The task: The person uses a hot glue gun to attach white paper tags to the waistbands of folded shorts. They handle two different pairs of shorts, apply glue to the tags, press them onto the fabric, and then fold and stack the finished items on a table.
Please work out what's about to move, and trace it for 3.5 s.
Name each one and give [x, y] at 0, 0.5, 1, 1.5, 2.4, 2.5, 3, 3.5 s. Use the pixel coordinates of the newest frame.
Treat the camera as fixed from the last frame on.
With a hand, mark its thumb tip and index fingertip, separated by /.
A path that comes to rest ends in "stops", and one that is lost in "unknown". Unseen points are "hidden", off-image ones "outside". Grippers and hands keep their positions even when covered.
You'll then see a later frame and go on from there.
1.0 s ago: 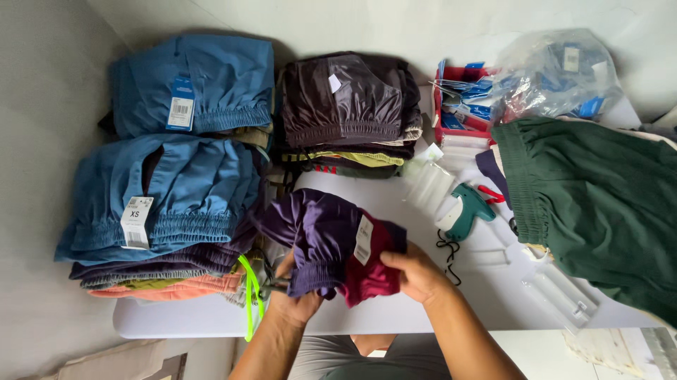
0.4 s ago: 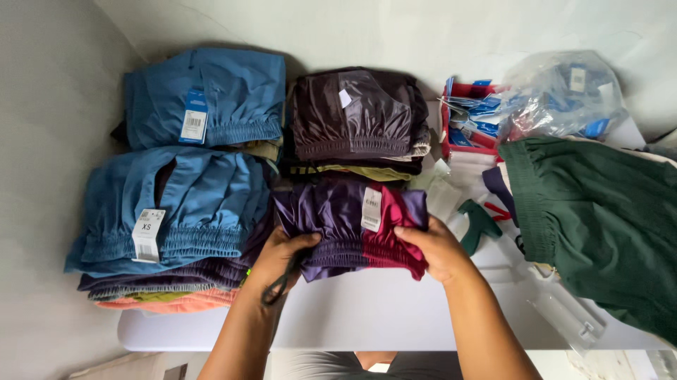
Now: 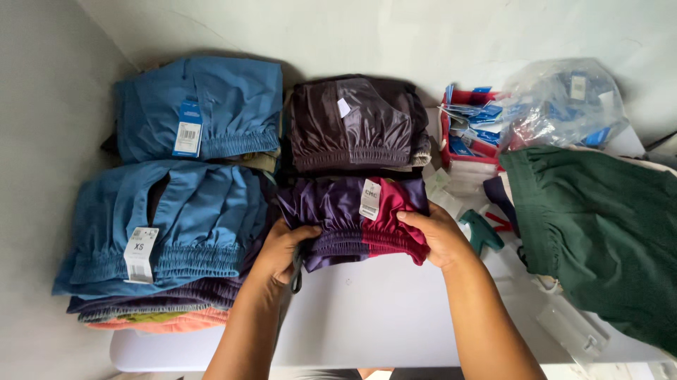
purple and magenta folded shorts: [353, 220] [352, 153] [350, 111] [350, 121] stops
left hand: [330, 226]/[323, 208] [333, 158]/[316, 139] [308, 120]/[283, 91] [347, 120]/[327, 102] [321, 297]/[303, 265] [323, 300]/[306, 269] [311, 355]/[299, 328] [374, 298]/[374, 266]
right hand: [388, 214]/[398, 208] [390, 143]/[403, 139] [392, 115]/[413, 90] [351, 123]/[362, 101] [289, 284]/[269, 261] [291, 288]/[274, 263] [303, 317]/[290, 290] [381, 285]/[383, 267]

